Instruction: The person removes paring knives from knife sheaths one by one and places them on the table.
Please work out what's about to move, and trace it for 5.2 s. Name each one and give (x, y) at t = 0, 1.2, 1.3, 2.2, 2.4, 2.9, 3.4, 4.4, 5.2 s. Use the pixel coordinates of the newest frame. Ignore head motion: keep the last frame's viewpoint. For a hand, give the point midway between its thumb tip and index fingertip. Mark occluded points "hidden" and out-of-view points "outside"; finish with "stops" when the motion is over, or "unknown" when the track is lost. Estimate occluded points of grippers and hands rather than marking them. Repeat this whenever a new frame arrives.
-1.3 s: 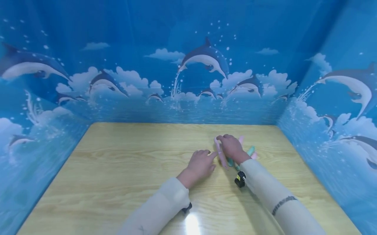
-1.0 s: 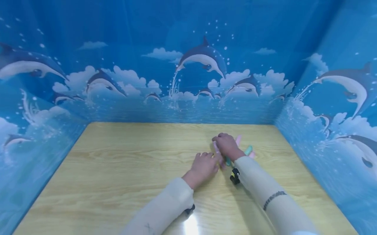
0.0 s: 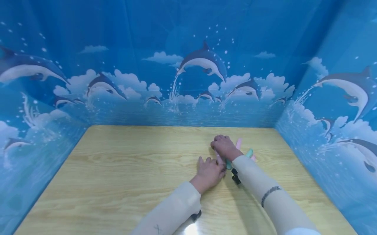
pink-handled paring knife: (216, 153) (217, 151) (217, 150) (211, 151) (210, 150) (204, 154) (198, 160) (194, 164) (194, 166)
pink knife sheath: (219, 159) (215, 158) (214, 158) (204, 156) (198, 154) (191, 156) (183, 160) (182, 164) (183, 166)
left hand: (225, 166) (215, 168) (214, 166) (202, 159) (197, 155) (186, 155) (177, 159) (178, 161) (181, 167)
right hand: (213, 149) (216, 147) (216, 146) (214, 147) (213, 149) (207, 155) (201, 161) (199, 163) (198, 166)

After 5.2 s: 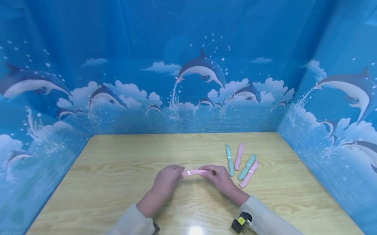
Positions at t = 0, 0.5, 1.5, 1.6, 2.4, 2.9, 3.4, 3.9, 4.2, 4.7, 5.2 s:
pink knife sheath: (184, 173) (183, 174) (182, 172) (182, 172) (181, 173) (181, 173) (181, 174) (181, 174) (179, 175) (177, 175) (176, 175)
left hand: (183, 174) (180, 176) (181, 172) (180, 173) (179, 174) (179, 174) (180, 174) (179, 175) (177, 175) (175, 176) (174, 176)

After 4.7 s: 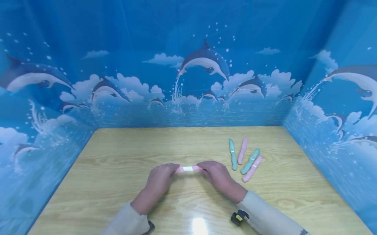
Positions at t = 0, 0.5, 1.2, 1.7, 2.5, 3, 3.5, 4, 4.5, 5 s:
pink-handled paring knife: (195, 168) (197, 168) (201, 167) (203, 167) (204, 168) (205, 164) (205, 163) (203, 164) (202, 165) (191, 159)
pink knife sheath: (180, 170) (178, 169) (174, 167) (169, 167) (176, 175) (175, 175) (174, 174) (175, 174) (175, 174) (168, 167)
left hand: (178, 171) (176, 170) (171, 168) (169, 167) (178, 171) (177, 172) (177, 171) (177, 170) (177, 170) (167, 165)
right hand: (198, 169) (201, 169) (204, 168) (206, 169) (206, 169) (207, 167) (203, 168) (202, 170) (201, 171) (190, 164)

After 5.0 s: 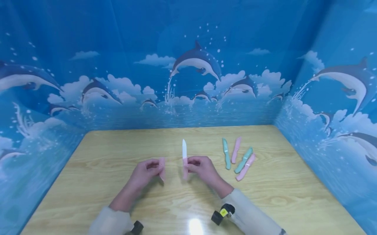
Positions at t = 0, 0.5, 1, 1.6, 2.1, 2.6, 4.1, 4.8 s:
pink-handled paring knife: (185, 160) (169, 156) (160, 161) (152, 164) (149, 164) stops
pink knife sheath: (162, 168) (149, 165) (145, 166) (140, 168) stops
left hand: (161, 166) (147, 163) (142, 164) (137, 166) (136, 167) (136, 166) (187, 159) (205, 158)
right hand: (184, 165) (169, 161) (158, 167) (150, 167) (148, 165) (147, 165) (217, 146) (226, 152)

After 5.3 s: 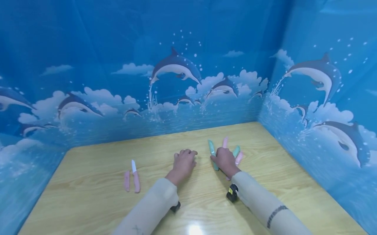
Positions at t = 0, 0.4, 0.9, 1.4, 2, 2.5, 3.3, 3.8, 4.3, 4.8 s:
green-handled paring knife: (214, 160) (212, 155) (202, 156) (197, 165) (187, 177) (184, 177) (180, 177) (177, 179) stops
green knife sheath: (211, 146) (207, 146) (192, 147) (190, 165) (178, 178) (173, 179) (166, 179) (165, 181) stops
left hand: (196, 158) (200, 158) (198, 157) (189, 165) (179, 178) (177, 180) (170, 179) (164, 181) stops
right hand: (213, 159) (213, 159) (203, 158) (196, 165) (187, 178) (184, 178) (180, 179) stops

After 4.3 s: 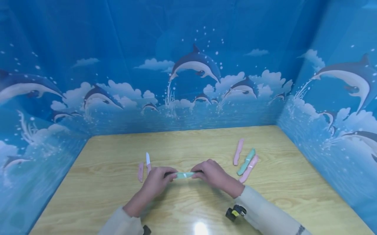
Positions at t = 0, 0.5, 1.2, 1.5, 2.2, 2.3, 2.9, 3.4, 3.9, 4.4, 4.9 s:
green-handled paring knife: (190, 174) (190, 175) (191, 176) (192, 176) (194, 176) (194, 176) (199, 174) (200, 174) (200, 172) (201, 168) (195, 172)
green knife sheath: (180, 176) (179, 176) (177, 177) (177, 177) (175, 177) (175, 177) (169, 175) (163, 173) (165, 175) (168, 177) (169, 179)
left hand: (176, 175) (175, 175) (174, 176) (173, 176) (171, 176) (171, 176) (166, 175) (162, 170) (165, 174) (167, 175) (168, 176)
right hand: (190, 176) (192, 177) (193, 178) (194, 178) (197, 177) (197, 178) (201, 176) (202, 176) (202, 175) (201, 172) (194, 177)

